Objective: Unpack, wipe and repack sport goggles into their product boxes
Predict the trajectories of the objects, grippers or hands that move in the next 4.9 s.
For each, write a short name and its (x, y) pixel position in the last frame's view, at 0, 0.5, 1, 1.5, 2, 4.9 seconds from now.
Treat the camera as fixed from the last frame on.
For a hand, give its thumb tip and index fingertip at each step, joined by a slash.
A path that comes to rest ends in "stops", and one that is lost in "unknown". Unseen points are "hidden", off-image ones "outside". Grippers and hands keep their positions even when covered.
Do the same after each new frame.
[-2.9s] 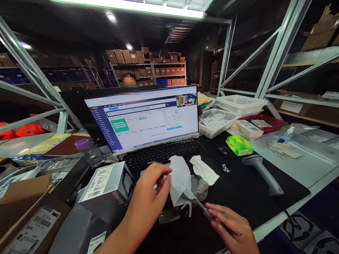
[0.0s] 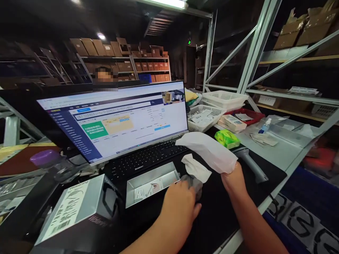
white translucent protective sleeve: (209, 150) (214, 149) (207, 157) (201, 160) (202, 161) (198, 222)
grey drawstring pouch: (193, 186) (195, 182) (166, 208) (155, 204) (146, 224) (162, 211)
left hand: (197, 205)/(192, 199) (184, 172)/(185, 178) (154, 198)/(157, 198) (144, 214)/(149, 212) (127, 213)/(131, 213) (174, 232)/(185, 213)
right hand: (213, 161)/(215, 148) (219, 162)/(217, 151) (211, 168)/(210, 161) (206, 171)/(204, 164) (208, 172)/(206, 165) (202, 228)/(194, 225)

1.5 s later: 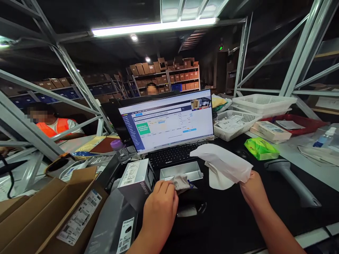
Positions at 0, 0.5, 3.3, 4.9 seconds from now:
white translucent protective sleeve: (224, 161) (225, 163) (216, 210) hidden
grey drawstring pouch: (181, 183) (175, 192) (186, 188) (193, 199)
left hand: (173, 190)/(176, 191) (163, 184)/(165, 185) (194, 210)/(203, 194) unknown
right hand: (228, 172)/(227, 165) (230, 173)/(229, 166) (220, 219)/(212, 214) (223, 198)/(220, 192)

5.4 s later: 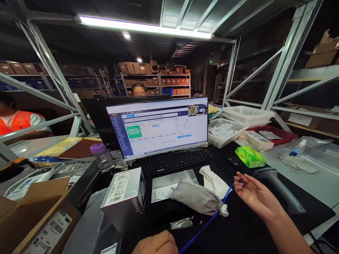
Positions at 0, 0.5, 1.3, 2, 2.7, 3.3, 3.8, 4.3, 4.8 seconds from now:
grey drawstring pouch: (197, 198) (187, 195) (198, 183) (170, 241) (179, 237) (173, 233) (175, 236) (165, 249) (164, 240)
black Wakening goggle case: (180, 226) (180, 226) (180, 226) (177, 245) outside (173, 250) outside outside outside
right hand: (243, 177)/(240, 173) (193, 228)/(189, 178) (200, 191)/(199, 173) (184, 242)/(177, 234) (197, 234)/(186, 229) (192, 236)/(175, 222) (192, 240)/(171, 214) (174, 247)/(156, 244) (171, 252)/(159, 245)

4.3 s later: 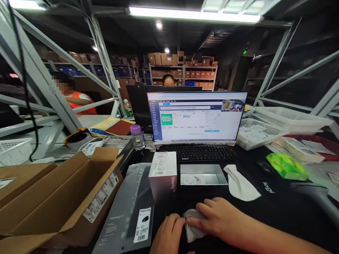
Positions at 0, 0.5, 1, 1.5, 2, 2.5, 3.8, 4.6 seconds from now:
grey drawstring pouch: (194, 224) (195, 217) (200, 216) (205, 214) hidden hidden hidden hidden
black Wakening goggle case: (193, 236) (201, 235) (203, 236) (208, 231) (195, 222) (191, 221) (214, 228) (223, 226)
right hand: (202, 226)/(187, 218) (202, 228)/(190, 219) outside/(207, 219) outside/(209, 210) (217, 240)/(197, 201) (216, 239)/(196, 201) (232, 224)/(224, 224) (252, 211)/(244, 212)

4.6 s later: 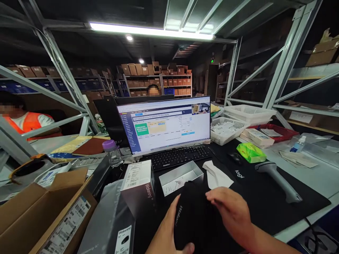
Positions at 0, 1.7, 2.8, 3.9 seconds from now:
black Wakening goggle case: (195, 219) (220, 197) (188, 197) (194, 189)
silver-lined inner box tray: (180, 178) (182, 200) (190, 198) (193, 193)
left hand: (186, 244)/(181, 196) (187, 226)/(190, 218) (158, 198)/(142, 189) unknown
right hand: (214, 196)/(207, 199) (233, 175)/(234, 165) (204, 187)/(210, 184) (206, 214)/(216, 202)

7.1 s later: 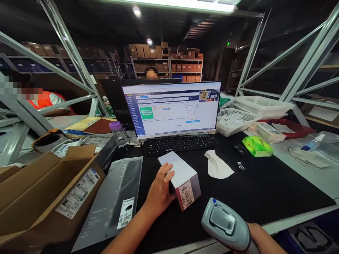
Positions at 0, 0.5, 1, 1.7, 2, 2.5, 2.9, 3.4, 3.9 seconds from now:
printed Wakening outer box: (180, 179) (185, 183) (186, 183) (180, 180) stops
grey barcode scanner: (229, 226) (197, 228) (159, 230) (167, 228) (167, 230) (169, 233) (177, 223) (184, 215) (178, 217)
frosted plastic bag with label: (114, 201) (114, 201) (114, 201) (114, 201) (117, 197) (120, 199) (119, 195) (119, 195) (122, 196)
left hand: (177, 186)/(176, 173) (178, 190)/(181, 182) (186, 197)/(186, 184) (170, 197)/(173, 184) (107, 205)/(112, 202) (99, 202)/(104, 189) (102, 194)/(111, 183) (104, 195)/(114, 182) (107, 195)/(116, 182)

